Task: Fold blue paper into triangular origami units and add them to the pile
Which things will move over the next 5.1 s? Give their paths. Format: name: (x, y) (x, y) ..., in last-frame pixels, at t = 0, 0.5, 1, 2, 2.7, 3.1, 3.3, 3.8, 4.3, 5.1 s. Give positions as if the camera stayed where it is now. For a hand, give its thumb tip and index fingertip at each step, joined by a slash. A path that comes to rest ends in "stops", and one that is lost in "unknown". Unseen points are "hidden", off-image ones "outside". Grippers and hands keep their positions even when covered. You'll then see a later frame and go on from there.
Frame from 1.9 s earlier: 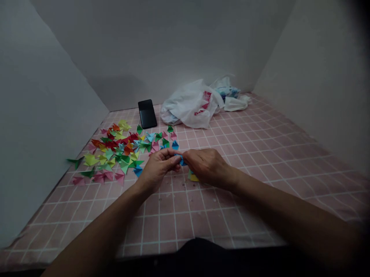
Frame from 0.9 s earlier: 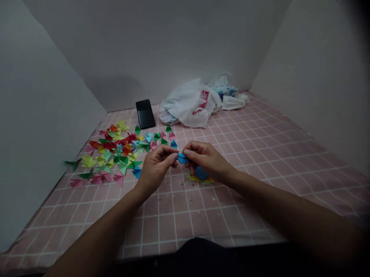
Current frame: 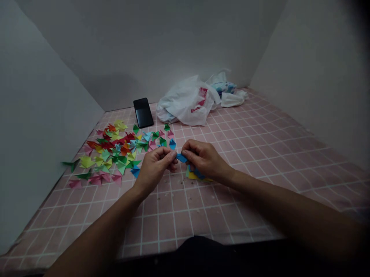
left hand: (178, 153)/(176, 159) (178, 152)/(175, 157) (179, 154)/(177, 160) (178, 154)/(177, 157) (180, 155)/(176, 162) (176, 151)/(172, 161) (177, 151)/(175, 159) (180, 154)/(180, 150) (178, 156)/(175, 155) (172, 158)/(174, 161)
right hand: (183, 152)/(186, 158) (181, 149)/(186, 157) (180, 151)/(185, 157) (180, 155)/(182, 159) (177, 156)/(183, 161) (177, 158)/(181, 162) (177, 157)/(181, 162) (180, 150)/(183, 159) (178, 152)/(181, 158) (178, 157)/(180, 155)

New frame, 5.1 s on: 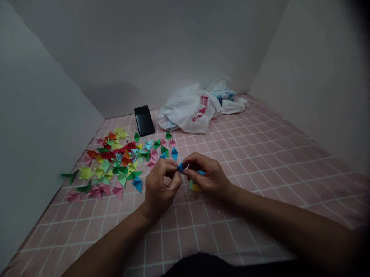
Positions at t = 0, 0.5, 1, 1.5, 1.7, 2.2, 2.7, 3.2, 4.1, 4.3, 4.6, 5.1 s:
left hand: (176, 171)/(178, 175) (176, 171)/(178, 176) (177, 172)/(176, 176) (178, 171)/(176, 175) (181, 172)/(176, 171) (180, 168)/(178, 168) (181, 168)/(179, 166) (181, 167)/(178, 166) (179, 167)/(177, 169) (179, 166)/(178, 168) (175, 162)/(176, 169) (184, 170)/(179, 171)
right hand: (182, 171)/(184, 168) (183, 171)/(183, 166) (183, 172)/(185, 171) (182, 173)/(182, 172) (185, 170)/(184, 173) (183, 170)/(185, 167) (181, 171)/(184, 171) (182, 170)/(186, 172) (186, 171)/(189, 176) (185, 171)/(188, 176) (183, 173)/(187, 176) (183, 168)/(187, 169)

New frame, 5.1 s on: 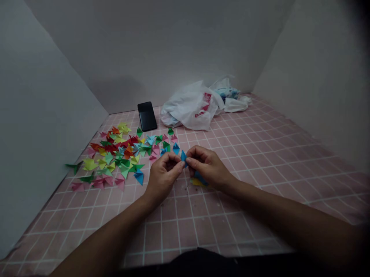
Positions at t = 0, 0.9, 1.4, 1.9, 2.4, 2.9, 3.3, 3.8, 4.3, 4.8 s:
blue folded origami paper: (184, 158) (184, 157) (186, 161) (185, 164) (186, 166) (188, 165) (184, 163) (184, 166) stops
left hand: (185, 162)/(180, 163) (184, 162)/(180, 155) (186, 164)/(185, 167) (184, 163)/(182, 170) (185, 162)/(182, 170) (186, 162)/(183, 174) (187, 162)/(183, 173) (191, 167)/(187, 171) (189, 170)/(187, 179) (185, 166)/(185, 181)
right hand: (184, 160)/(188, 161) (184, 162)/(188, 165) (184, 159)/(189, 163) (185, 158)/(191, 166) (185, 155)/(192, 165) (186, 155)/(197, 169) (184, 157)/(192, 167) (185, 162)/(194, 171) (188, 163)/(195, 173) (187, 161)/(192, 171)

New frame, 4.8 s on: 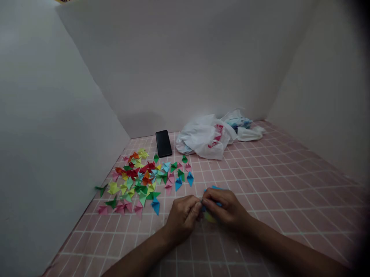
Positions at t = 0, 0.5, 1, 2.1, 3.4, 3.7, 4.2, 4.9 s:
blue folded origami paper: (202, 204) (202, 194) (200, 194) stops
left hand: (201, 203)/(201, 219) (201, 197)/(201, 212) (201, 192)/(199, 197) (199, 194)/(197, 204) (199, 194)/(197, 202) (199, 194)/(198, 198) (199, 196)/(197, 195) (200, 198)/(199, 197)
right hand: (203, 199)/(208, 209) (205, 191)/(208, 200) (203, 196)/(206, 201) (202, 198)/(204, 205) (200, 197)/(202, 205) (201, 193)/(204, 199) (203, 197)/(205, 198) (203, 197)/(202, 199)

